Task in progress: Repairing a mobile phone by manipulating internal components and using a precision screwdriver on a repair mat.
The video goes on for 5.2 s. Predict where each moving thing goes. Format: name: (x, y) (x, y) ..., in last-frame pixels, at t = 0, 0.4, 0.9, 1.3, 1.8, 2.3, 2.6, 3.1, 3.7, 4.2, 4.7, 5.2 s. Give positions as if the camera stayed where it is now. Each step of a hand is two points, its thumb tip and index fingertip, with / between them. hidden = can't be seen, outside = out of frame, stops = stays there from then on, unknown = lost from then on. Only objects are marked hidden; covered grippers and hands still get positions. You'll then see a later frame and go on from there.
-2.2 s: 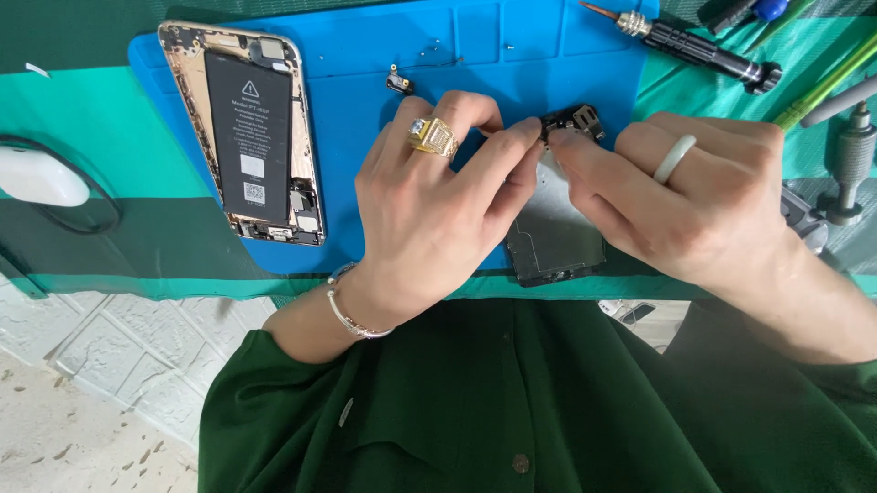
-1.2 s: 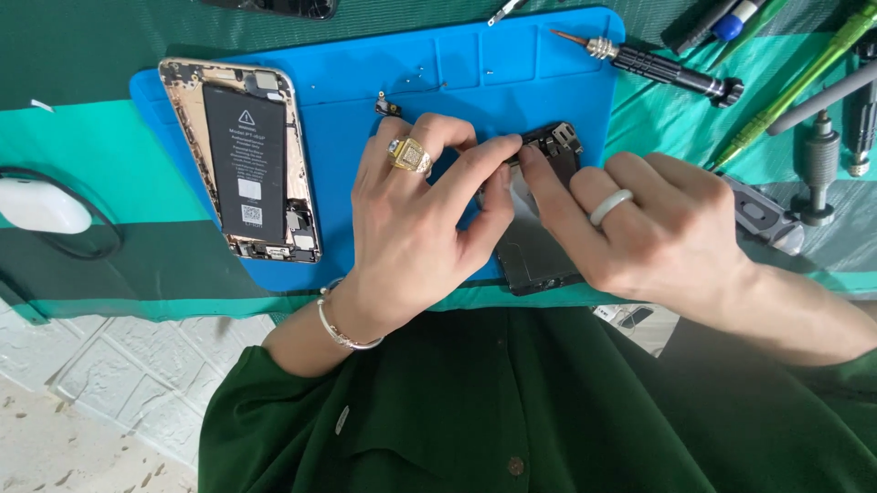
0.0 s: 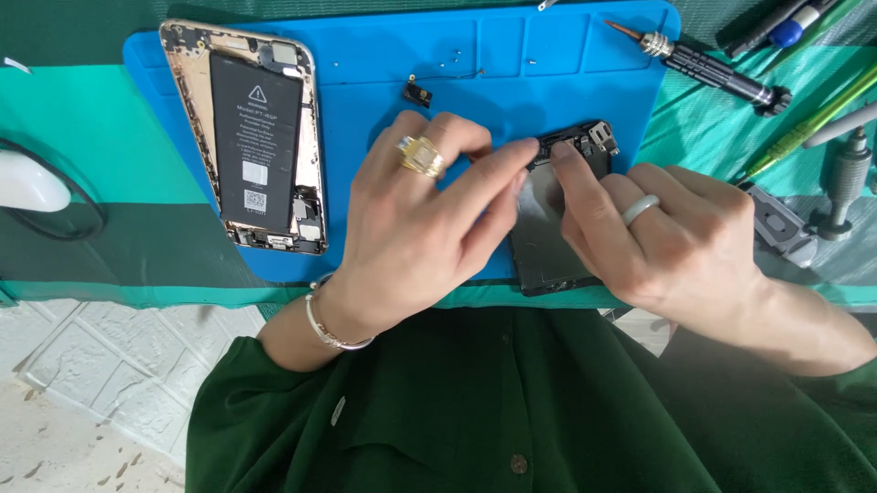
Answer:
phone screen assembly with metal backplate: (551, 219) (546, 227) (562, 236) (562, 242) (558, 241) (546, 239) (557, 248) (576, 252) (579, 251) (579, 245) (586, 241) (586, 236)
small silver metal bracket: (603, 137) (603, 137) (603, 137) (603, 137) (603, 137) (603, 137) (603, 137) (612, 142) (587, 182) (585, 162) (576, 176) (573, 172)
left hand: (517, 171)/(529, 147) (531, 169)/(548, 142) (544, 179)/(561, 148) (533, 186)/(561, 155) (522, 178)/(549, 152) (526, 194)/(508, 184) (530, 205)/(512, 190) (529, 198)/(519, 186) (569, 207)/(561, 179) (566, 190)/(552, 186) (565, 191)/(556, 184) (569, 185)/(560, 171)
right hand: (558, 190)/(560, 155) (556, 197)/(556, 156) (570, 217)/(567, 171) (573, 214)/(569, 175) (568, 204)/(563, 164) (564, 215)/(561, 166) (610, 174)/(636, 136) (627, 169)/(637, 142) (620, 186)/(607, 170) (635, 153)/(623, 138) (623, 184)/(627, 157) (601, 195)/(602, 157)

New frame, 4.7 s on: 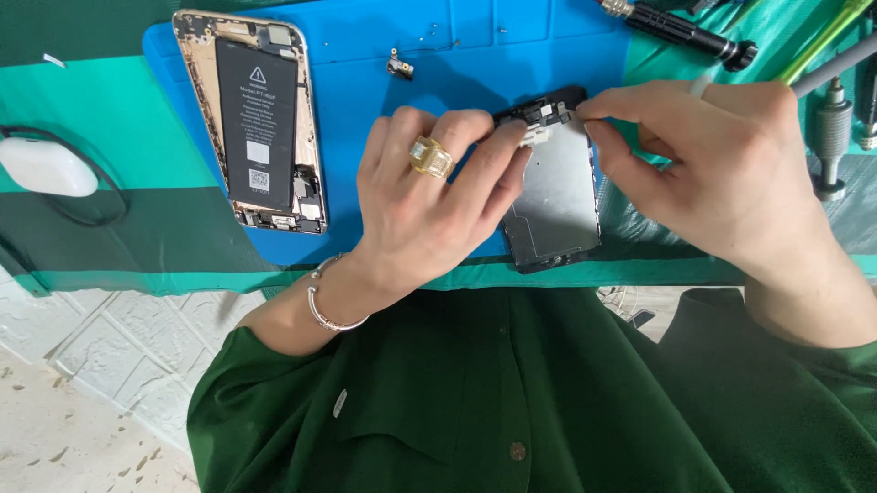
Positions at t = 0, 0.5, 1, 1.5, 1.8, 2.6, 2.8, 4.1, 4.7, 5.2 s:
phone screen assembly with metal backplate: (551, 183) (553, 183) (549, 178) (549, 178) (548, 178) (534, 180) (531, 188) (541, 193) stops
small silver metal bracket: (544, 129) (539, 123) (536, 113) (537, 110) (535, 109) (521, 118) (524, 117) (529, 115) (525, 115) (540, 117)
left hand: (527, 136)/(517, 127) (530, 128)/(519, 112) (529, 115)/(516, 104) (532, 113)/(521, 99) (537, 114)/(516, 98) (518, 126)/(485, 111) (517, 137)/(502, 124) (479, 139)/(492, 119) (511, 154)/(486, 144) (519, 156)/(522, 119)
right hand: (591, 135)/(594, 108) (569, 146)/(567, 106) (552, 129)/(557, 99) (554, 131)/(556, 94) (551, 128)/(555, 96) (530, 142)/(533, 109) (526, 143)/(535, 113) (553, 150)/(550, 109) (549, 160)/(545, 110) (583, 122)/(585, 95)

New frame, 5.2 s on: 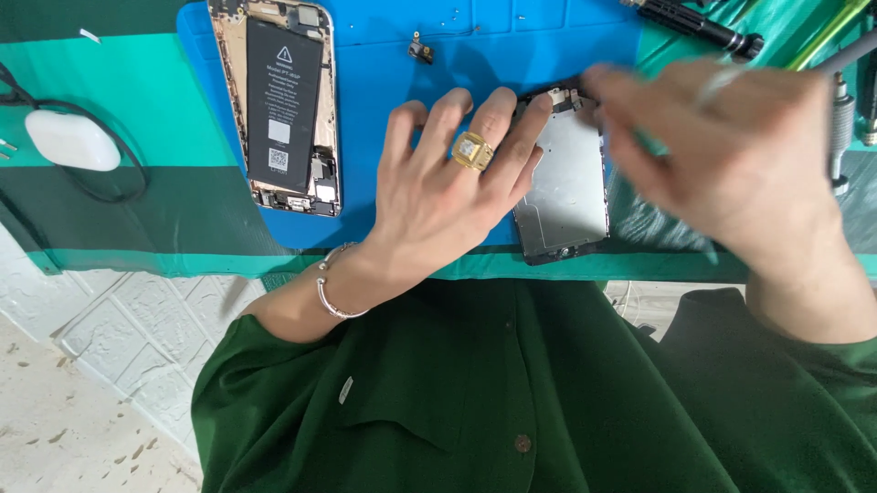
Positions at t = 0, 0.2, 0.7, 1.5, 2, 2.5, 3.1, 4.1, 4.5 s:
black precision screwdriver: (677, 16) (668, 11) (663, 42) (637, 57) (674, 34) (643, 55) (587, 29) (578, 4) (593, 3)
phone screen assembly with metal backplate: (563, 174) (565, 175) (560, 176) (556, 175) (568, 172) (566, 162) (552, 163) stops
left hand: (537, 138)/(543, 97) (536, 140)/(541, 99) (573, 198)/(534, 107) (571, 188)/(532, 108) (574, 186)/(542, 103) (577, 174)/(536, 96) (562, 171)/(521, 97) stops
right hand: (600, 106)/(602, 79) (649, 30)/outside (600, 50)/(604, 20) (592, 86)/(604, 17) (614, 48)/outside (605, 81)/(607, 6) (549, 56)/outside (526, 29)/outside (542, 25)/outside

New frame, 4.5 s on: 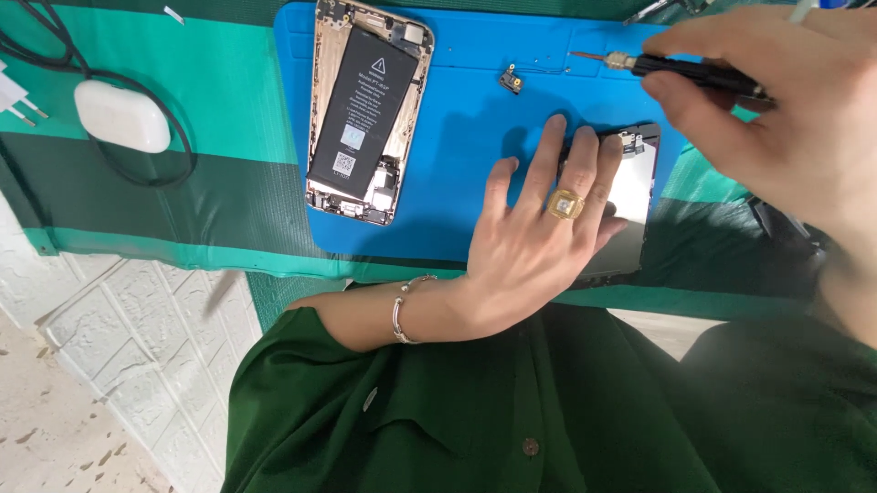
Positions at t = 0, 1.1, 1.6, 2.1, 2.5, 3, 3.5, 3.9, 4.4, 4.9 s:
black precision screwdriver: (688, 73) (769, 163) (762, 166) (763, 172) (759, 177) (762, 176) (760, 175) (757, 175) (762, 172) (768, 173)
phone screen assembly with metal backplate: (623, 203) (653, 213) (645, 212) (651, 215) (655, 212) (666, 207) stops
small silver metal bracket: (630, 141) (671, 145) (668, 146) (677, 149) (681, 144) (685, 142) (686, 141) (686, 142) (680, 142) (677, 141)
left hand: (630, 207)/(613, 140) (644, 141)/(661, 142) (653, 152)/(681, 125) (667, 157)/(671, 140) (654, 159)/(677, 136) (658, 160)/(677, 136) (659, 158)/(677, 133) (659, 157)/(677, 139) (664, 166)/(672, 135) (653, 158)/(663, 157)
right hand: (646, 85)/(659, 37) (744, 163)/(739, 134) (737, 168)/(733, 140) (740, 177)/(735, 143) (738, 178)/(735, 149) (742, 183)/(741, 151) (740, 184)/(736, 150) (741, 179)/(733, 148) (743, 175)/(740, 146) (738, 179)/(748, 149)

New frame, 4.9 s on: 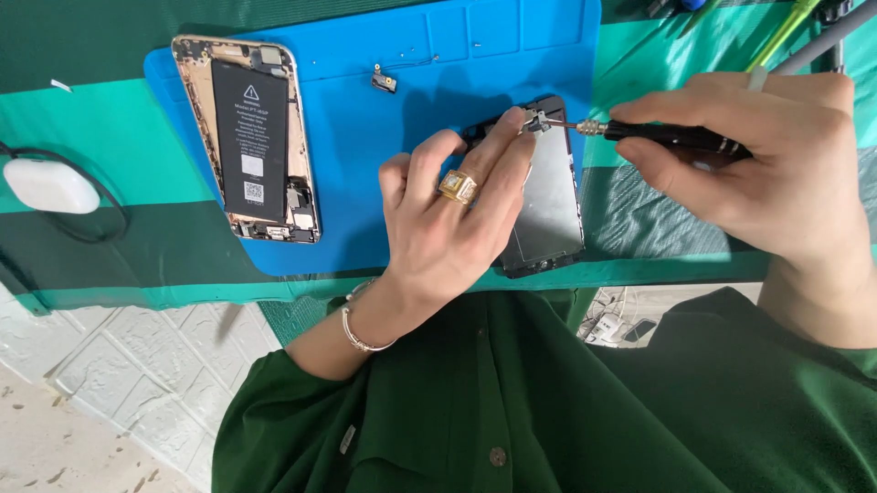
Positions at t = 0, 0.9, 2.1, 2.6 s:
black precision screwdriver: (651, 134) (656, 129) (624, 127) (619, 128)
left hand: (516, 142)/(524, 140) (516, 146)/(528, 124) stops
right hand: (622, 146)/(626, 111) (626, 144)/(631, 109) (605, 150)/(605, 104) (607, 156)/(602, 107)

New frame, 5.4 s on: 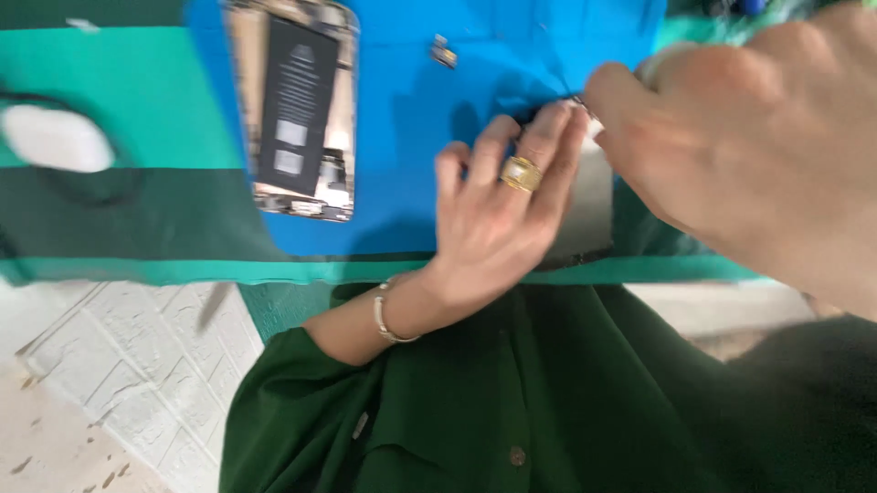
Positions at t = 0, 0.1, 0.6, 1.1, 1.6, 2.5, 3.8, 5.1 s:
black precision screwdriver: hidden (604, 110) (625, 109) (633, 100) (625, 95) (700, 105) (580, 14) (694, 251)
phone screen assembly with metal backplate: (585, 192) (594, 193) (586, 184) (571, 157) stops
left hand: (568, 145)/(580, 112) (572, 158)/(588, 114) (576, 201)/(579, 141) outside (497, 188)/(483, 128) (534, 179)/(535, 130) (495, 178)/(482, 175) (526, 264)/(552, 241)

